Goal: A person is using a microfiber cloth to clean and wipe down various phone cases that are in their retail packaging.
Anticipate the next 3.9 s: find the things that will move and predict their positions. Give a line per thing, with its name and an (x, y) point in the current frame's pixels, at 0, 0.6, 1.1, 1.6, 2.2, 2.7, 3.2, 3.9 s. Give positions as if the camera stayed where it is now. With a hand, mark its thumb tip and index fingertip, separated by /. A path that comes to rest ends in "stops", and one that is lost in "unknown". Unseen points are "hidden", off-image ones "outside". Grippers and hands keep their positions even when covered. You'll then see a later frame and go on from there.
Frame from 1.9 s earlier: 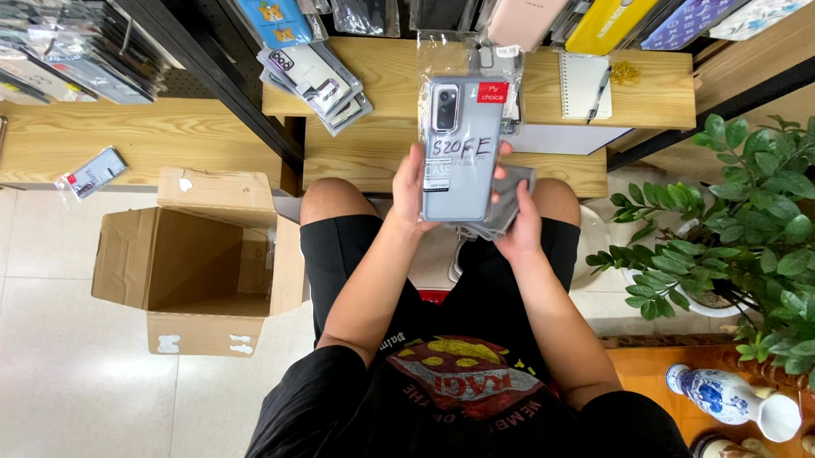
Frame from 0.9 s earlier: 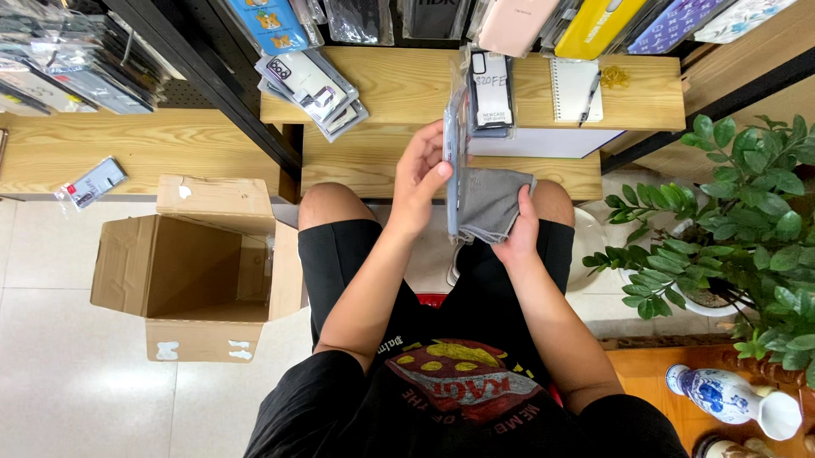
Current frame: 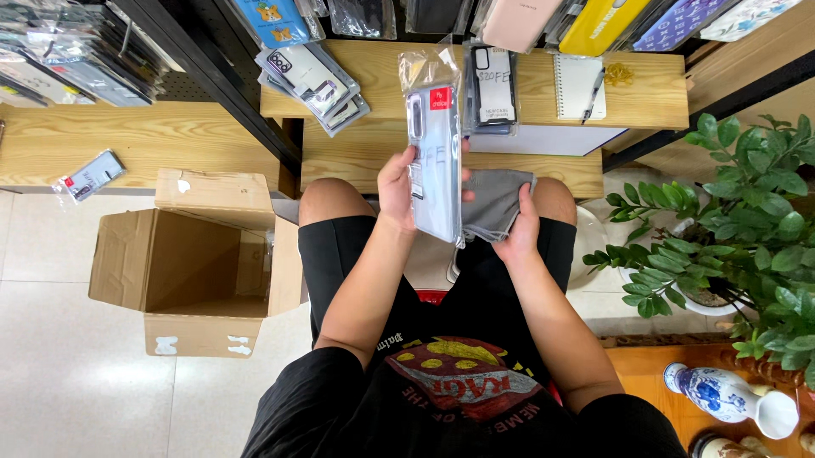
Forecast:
light blue S20FE phone case in plastic bag: (436, 158) (433, 154) (442, 140) (445, 152) (440, 149) (441, 150) (442, 151) hidden
gray microfiber cloth: (493, 204) (486, 206) (501, 192) (463, 127) (441, 218) (470, 148) (441, 205) (472, 150)
left hand: (407, 149)/(455, 137) (404, 131)/(457, 122) (420, 131)/(444, 110) (413, 165)/(460, 136) (412, 149)/(420, 97) (422, 165)/(473, 139) (381, 145)/(444, 120) (472, 189)/(464, 125)
right hand: (521, 181)/(501, 174) (520, 180)/(503, 174) (526, 183)/(516, 175) (439, 204)/(442, 137) (428, 259)/(423, 217) (440, 207)/(444, 143) (417, 240)/(412, 194) (466, 217)/(454, 149)

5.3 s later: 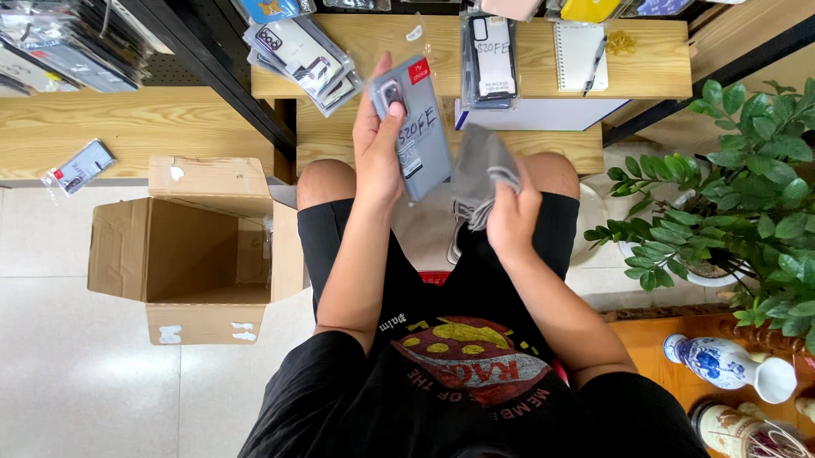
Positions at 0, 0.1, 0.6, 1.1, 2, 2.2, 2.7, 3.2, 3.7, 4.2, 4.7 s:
light blue S20FE phone case in plastic bag: (413, 130) (428, 137) (429, 135) (406, 125) (399, 159) (400, 152) (406, 127) (460, 224) (480, 190) (459, 206) (464, 211)
gray microfiber cloth: (481, 172) (493, 146) (433, 141) (429, 181) (457, 219) (460, 213) (480, 210) (472, 163) (527, 124) (479, 128) (480, 139)
left hand: (398, 107)/(385, 60) (411, 108)/(401, 62) (415, 116)/(421, 74) (398, 117)/(396, 64) (326, 189)/(324, 113) (336, 174)/(329, 109) (361, 113)/(359, 65) (480, 168)/(492, 125) (479, 169)/(493, 108) (473, 171)/(481, 115) (478, 193)/(494, 178)
right hand: (499, 177)/(503, 149) (511, 158)/(515, 121) (439, 163)/(422, 128) (435, 207)/(412, 186) (464, 211)/(468, 172) (468, 202)/(480, 166) (513, 196)/(506, 187) (463, 199)/(437, 153) (544, 122)/(544, 80) (459, 170)/(445, 126) (477, 147)/(452, 110)

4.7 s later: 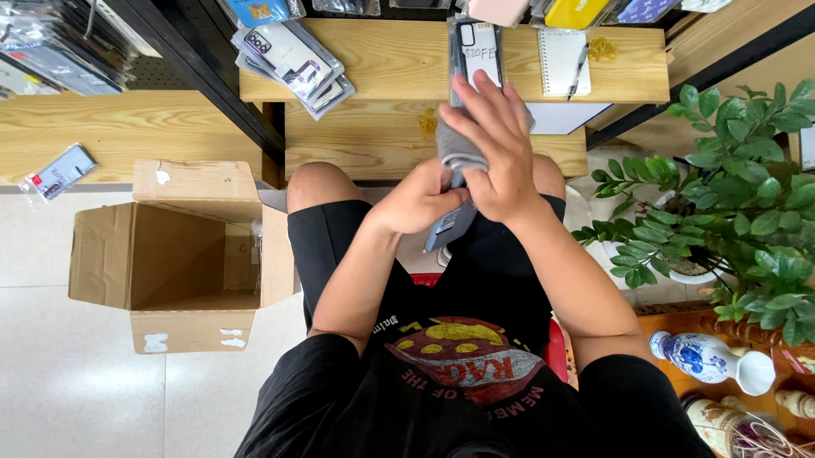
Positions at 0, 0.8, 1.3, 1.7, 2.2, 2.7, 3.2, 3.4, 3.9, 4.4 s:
light blue S20FE phone case in plastic bag: (453, 210) (443, 208) (464, 177) (448, 170) (431, 136) (407, 149) (423, 134) (458, 138) (468, 129) (441, 124)
gray microfiber cloth: (469, 137) (459, 131) (519, 110) (476, 119) (441, 173) (436, 225) (467, 214) (460, 200) (441, 189) (430, 198)
left hand: (467, 192)/(482, 177) (458, 166)/(457, 113) (455, 149)/(466, 97) (432, 125)/(450, 89) (391, 120)/(432, 80) (344, 121)/(362, 80) (392, 109)/(367, 79) (451, 139)/(410, 98) (418, 140)/(452, 97) (401, 148)/(423, 98)
right hand: (466, 146)/(441, 109) (437, 170)/(424, 130) (526, 119)/(523, 90) (460, 168)/(467, 103) (421, 212)/(403, 177) (432, 267)/(414, 226) (475, 196)/(504, 160) (457, 213)/(465, 192) (423, 236)/(398, 202) (409, 248)/(381, 219)

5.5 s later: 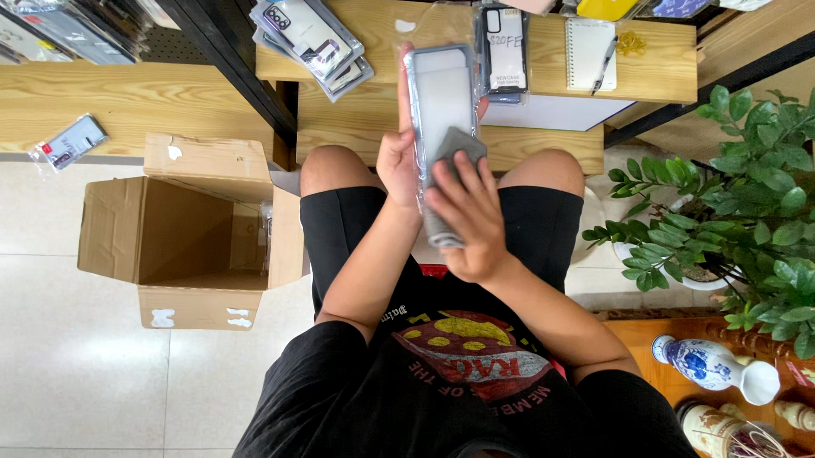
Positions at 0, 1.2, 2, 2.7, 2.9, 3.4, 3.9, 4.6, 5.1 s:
light blue S20FE phone case in plastic bag: (443, 117) (474, 151) (469, 203) (469, 151) (439, 127) (474, 142) (468, 141) (509, 126) (491, 153)
gray microfiber cloth: (451, 184) (529, 125) (518, 104) (541, 120) (544, 138) (499, 157) (560, 111) (577, 127) (552, 108)
left hand: (413, 132)/(402, 52) (468, 157)/(480, 86) (487, 175)/(497, 125) (449, 147)/(450, 65) (412, 118)/(398, 60) (466, 149)/(460, 89) (449, 136)/(451, 82) (348, 108)/(458, 73) (481, 132)/(478, 106)
right hand: (448, 242)/(427, 194) (531, 138)/(536, 92) (481, 144)/(490, 95) (578, 108)/(557, 101) (572, 153)/(561, 182) (501, 151)/(517, 108) (601, 121)/(601, 70) (580, 97)/(577, 83) (558, 109)/(564, 67)

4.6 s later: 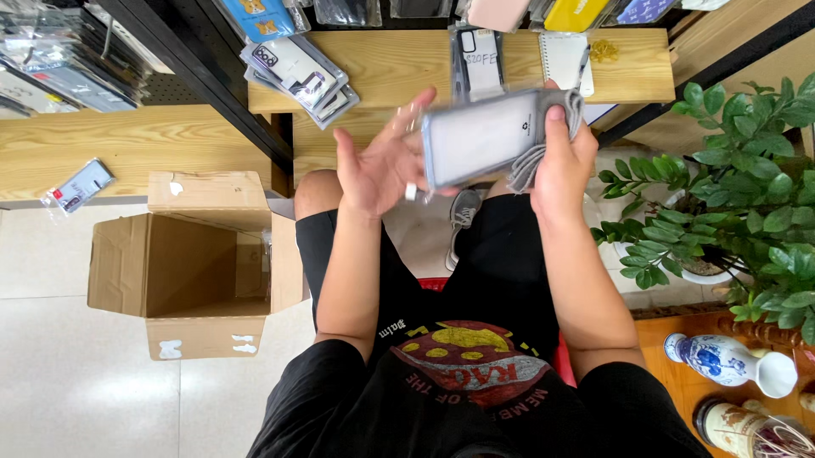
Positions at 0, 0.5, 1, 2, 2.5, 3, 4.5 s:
light blue S20FE phone case in plastic bag: (484, 137) (471, 165) (409, 117) (444, 95) (480, 92) (452, 80) (471, 73)
gray microfiber cloth: (548, 134) (520, 118) (477, 184) (455, 214) (459, 218) (455, 208) (450, 205)
left hand: (326, 134)/(429, 92) (459, 145)/(454, 121) (381, 111)/(366, 92) (430, 164)/(419, 168) (441, 201)/(444, 157) (412, 134)/(376, 104) (486, 108)/(474, 73)
right hand: (547, 105)/(543, 92) (525, 118)/(527, 79) (483, 176)/(481, 150) (467, 186)/(459, 178) (464, 185)/(465, 172) (462, 184)/(462, 181) (455, 191)/(448, 198)

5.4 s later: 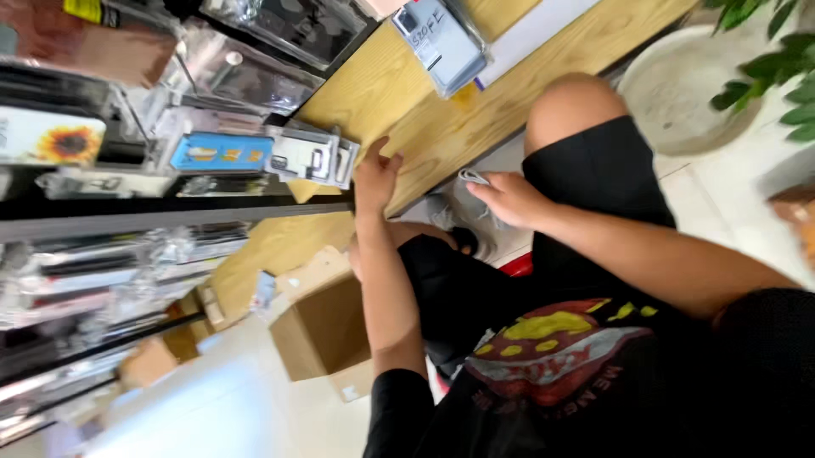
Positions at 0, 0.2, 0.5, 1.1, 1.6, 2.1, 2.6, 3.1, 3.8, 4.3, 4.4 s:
gray microfiber cloth: (474, 201) (472, 203) (469, 212) (472, 220) (471, 222) (459, 205) (466, 216) (346, 225) (328, 245) (389, 263) (393, 267)
clear purple-trimmed phone case in white box: (302, 155) (302, 155) (301, 159) (301, 166) (291, 185) (328, 217) (355, 191) (420, 191) (379, 192) (399, 177) (392, 180)
left hand: (396, 157)/(384, 142) (363, 158)/(354, 150) unknown
right hand: (468, 189)/(465, 191) (473, 188)/(469, 189) (465, 200)/(475, 214) (473, 205)/(473, 210) (466, 206)/(470, 210) (469, 169)/(455, 175) (469, 177)/(456, 180) (385, 276)/(343, 214) (339, 270)/(323, 210) (385, 290)/(368, 247) (386, 297)/(367, 259)

